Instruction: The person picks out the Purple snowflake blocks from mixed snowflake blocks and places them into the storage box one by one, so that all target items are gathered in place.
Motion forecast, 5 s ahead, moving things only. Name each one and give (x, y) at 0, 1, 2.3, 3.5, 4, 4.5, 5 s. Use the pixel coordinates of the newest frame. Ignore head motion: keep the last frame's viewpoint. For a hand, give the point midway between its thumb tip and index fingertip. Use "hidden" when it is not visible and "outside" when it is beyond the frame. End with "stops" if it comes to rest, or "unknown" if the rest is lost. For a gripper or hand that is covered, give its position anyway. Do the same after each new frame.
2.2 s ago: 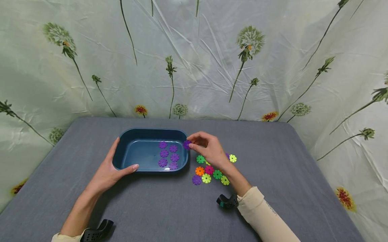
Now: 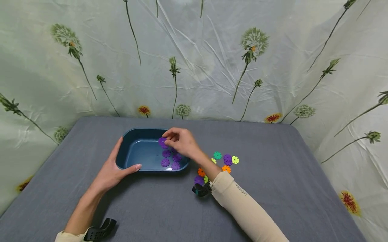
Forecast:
purple snowflake block: (162, 142) (157, 146) stops
right hand: (161, 141) (155, 145) (157, 142) (178, 151) (188, 160) (193, 172) (194, 178)

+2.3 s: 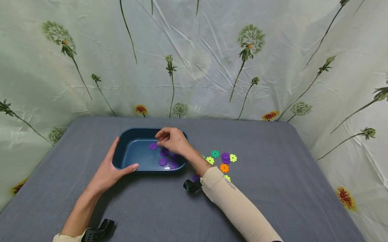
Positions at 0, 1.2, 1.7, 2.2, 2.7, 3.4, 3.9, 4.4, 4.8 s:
purple snowflake block: (196, 178) (196, 178) (196, 178) (196, 178) (196, 178) (196, 179) (198, 179) (196, 169) (191, 157)
right hand: (154, 142) (176, 150) (186, 159) (191, 171) (192, 177) (192, 181) (195, 181) (195, 169) (191, 158)

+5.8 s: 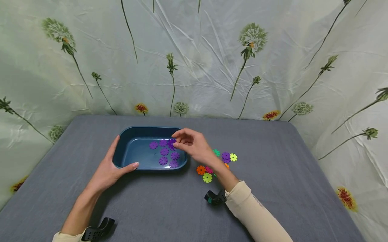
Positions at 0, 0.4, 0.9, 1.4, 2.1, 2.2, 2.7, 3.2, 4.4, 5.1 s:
purple snowflake block: (172, 143) (166, 142) (161, 142) (157, 143) (153, 149) (153, 150) stops
right hand: (171, 142) (165, 142) (160, 142) (155, 142) (152, 148) (151, 148) (153, 148) (157, 142) (185, 141) (200, 144)

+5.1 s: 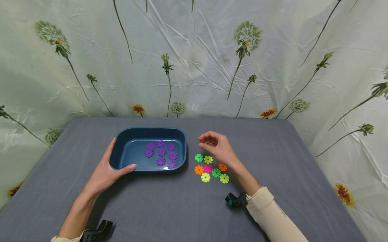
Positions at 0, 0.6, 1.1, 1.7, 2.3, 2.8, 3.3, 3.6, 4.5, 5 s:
purple snowflake block: (223, 156) (223, 156) (223, 156) (223, 156) (223, 156) (223, 155) (218, 151) (211, 149) (198, 143) (186, 143)
right hand: (197, 144) (208, 147) (215, 149) (222, 152) (223, 153) (222, 154) (217, 151) (212, 149) (197, 143) (186, 142)

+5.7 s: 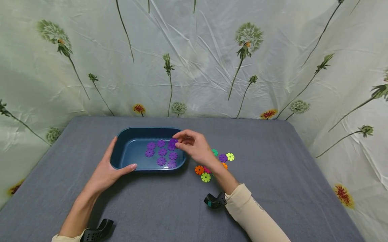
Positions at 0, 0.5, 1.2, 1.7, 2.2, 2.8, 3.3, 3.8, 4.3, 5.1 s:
purple snowflake block: (173, 143) (165, 145) (157, 148) (153, 149) (151, 150) (149, 157) (148, 164) stops
right hand: (172, 143) (164, 144) (156, 147) (152, 149) (149, 151) (147, 155) (148, 158) (151, 151) (158, 147) (179, 143)

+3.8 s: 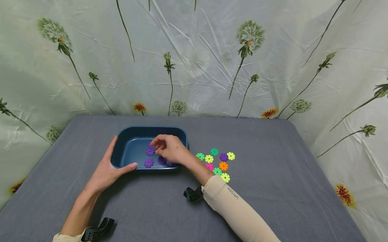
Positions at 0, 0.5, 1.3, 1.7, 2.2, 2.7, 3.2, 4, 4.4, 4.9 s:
purple snowflake block: (224, 157) (224, 157) (224, 157) (224, 157) (224, 157) (224, 157) (224, 157) (223, 156) (216, 152) (206, 145)
right hand: (151, 150) (159, 146) (180, 142) (191, 141) (206, 144) (217, 151) (221, 156) (220, 155) (213, 153) (203, 147)

